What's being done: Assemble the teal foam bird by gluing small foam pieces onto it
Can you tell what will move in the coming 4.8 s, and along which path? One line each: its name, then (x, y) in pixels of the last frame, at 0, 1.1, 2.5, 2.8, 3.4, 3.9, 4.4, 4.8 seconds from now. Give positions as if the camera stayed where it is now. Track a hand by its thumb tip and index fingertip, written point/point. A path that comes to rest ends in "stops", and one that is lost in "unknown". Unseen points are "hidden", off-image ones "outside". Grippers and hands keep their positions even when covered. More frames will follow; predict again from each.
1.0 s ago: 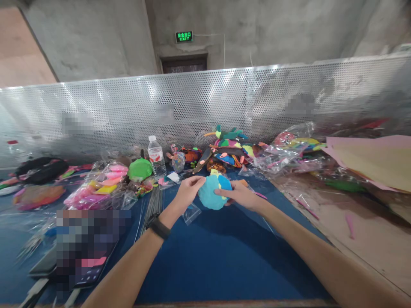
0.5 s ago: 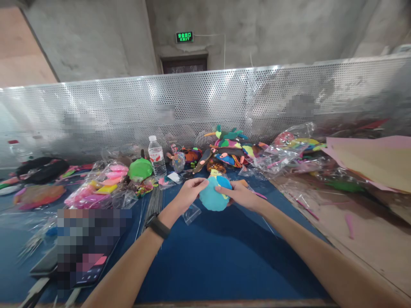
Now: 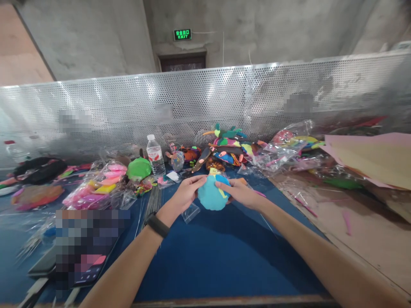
round teal foam bird body: (213, 192) (216, 205) (216, 216) stops
small clear bag of blue foam pieces: (190, 213) (190, 213) (190, 213) (190, 213) (190, 213) (197, 205) (215, 200) (216, 201)
left hand: (209, 179)/(212, 177) (215, 194)/(214, 191) (207, 195)/(205, 201) (187, 189)/(184, 189) (188, 192)/(178, 197) (193, 174)/(189, 188) (208, 183)/(200, 195) (209, 184)/(206, 194)
right hand: (215, 184)/(216, 193) (215, 190)/(216, 199) (228, 180)/(228, 183) (231, 183)/(231, 182) (229, 184)/(228, 181) (209, 191)/(208, 195) (211, 189)/(214, 197) (212, 187)/(218, 198)

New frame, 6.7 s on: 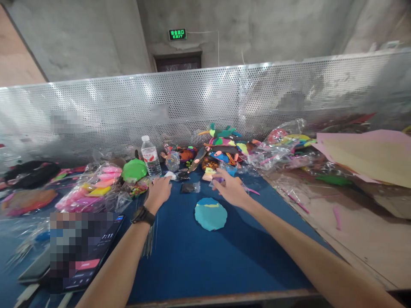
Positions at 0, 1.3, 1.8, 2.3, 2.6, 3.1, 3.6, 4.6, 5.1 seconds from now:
small clear bag of dark teal foam pieces: hidden (205, 195) (208, 189) (206, 193) (211, 186) (203, 188) (206, 179) (209, 189) (209, 187)
left hand: (170, 185)/(172, 178) (120, 235)/(94, 225) (114, 230)/(95, 233) unknown
right hand: (214, 181)/(214, 168) (205, 192)/(207, 194) (209, 186)/(214, 192) (206, 189)/(213, 197) (212, 178)/(215, 187) (209, 190)/(210, 196) (213, 184)/(212, 189) (213, 189)/(209, 189) (213, 190)/(208, 191)

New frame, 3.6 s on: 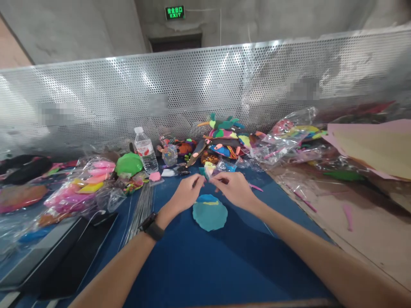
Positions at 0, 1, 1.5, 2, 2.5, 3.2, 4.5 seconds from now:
small clear bag of dark teal foam pieces: (205, 174) (208, 185) (207, 183) (208, 182) (210, 179) (210, 186) (211, 185)
left hand: (204, 176)/(207, 183) (207, 184)/(209, 191) (209, 185)/(209, 195) (209, 186)/(210, 191) (209, 186)/(209, 181) (207, 186)/(213, 187) (209, 189)/(215, 189)
right hand: (212, 179)/(211, 185) (212, 185)/(208, 185) (213, 186)/(206, 186) (213, 187)/(207, 190) (211, 189)/(211, 196) (212, 189)/(211, 192) (213, 193)/(214, 192)

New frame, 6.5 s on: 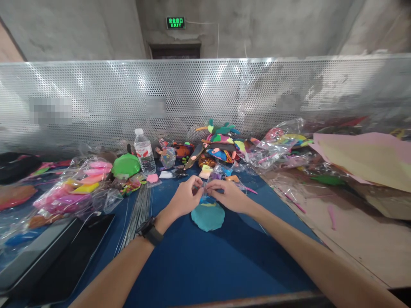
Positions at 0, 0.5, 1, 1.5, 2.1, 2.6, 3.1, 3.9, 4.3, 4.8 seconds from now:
left hand: (204, 189)/(204, 187) (205, 189)/(208, 190) (206, 189)/(211, 193) (208, 192)/(213, 195) (206, 193)/(211, 197) stops

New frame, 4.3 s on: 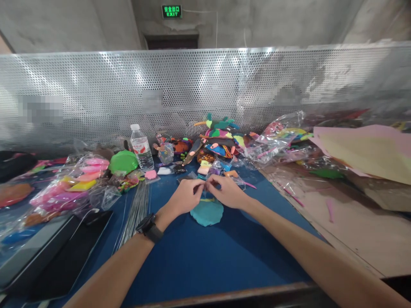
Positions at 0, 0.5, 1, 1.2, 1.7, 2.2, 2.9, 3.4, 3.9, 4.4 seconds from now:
small clear bag of dark teal foam pieces: (205, 191) (206, 190) (206, 179) (205, 180) (203, 192) (204, 188) (202, 187) (201, 184) (203, 187) (204, 190)
left hand: (203, 186)/(208, 191) (206, 187)/(209, 190) (202, 175)/(203, 177) (204, 177)/(205, 179) (207, 181)/(206, 181) (207, 181)/(199, 181) (204, 185)/(204, 190) (202, 184)/(203, 189) (203, 186)/(204, 188) (202, 186)/(199, 194)
right hand: (208, 185)/(208, 189) (210, 188)/(206, 186) (210, 179)/(211, 186) (209, 181)/(209, 189) (208, 191)/(208, 198) (207, 189)/(215, 194) (208, 190)/(214, 194) (209, 188)/(208, 190) stops

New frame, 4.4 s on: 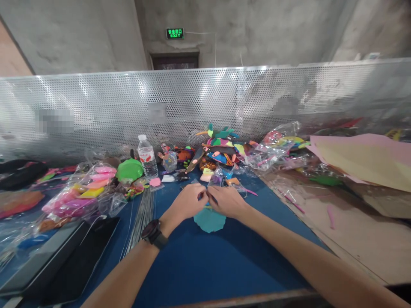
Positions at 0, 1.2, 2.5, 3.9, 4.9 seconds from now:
small clear bag of dark teal foam pieces: (207, 197) (206, 180) (209, 198) (204, 204) (217, 184)
left hand: (205, 193)/(202, 201) (203, 183)/(204, 182) (211, 190)/(211, 197) (204, 189)/(202, 198) (176, 186)/(178, 182)
right hand: (209, 194)/(211, 197) (217, 178)/(213, 176) (210, 189)/(211, 189) (208, 192)/(219, 201) (207, 192)/(226, 207)

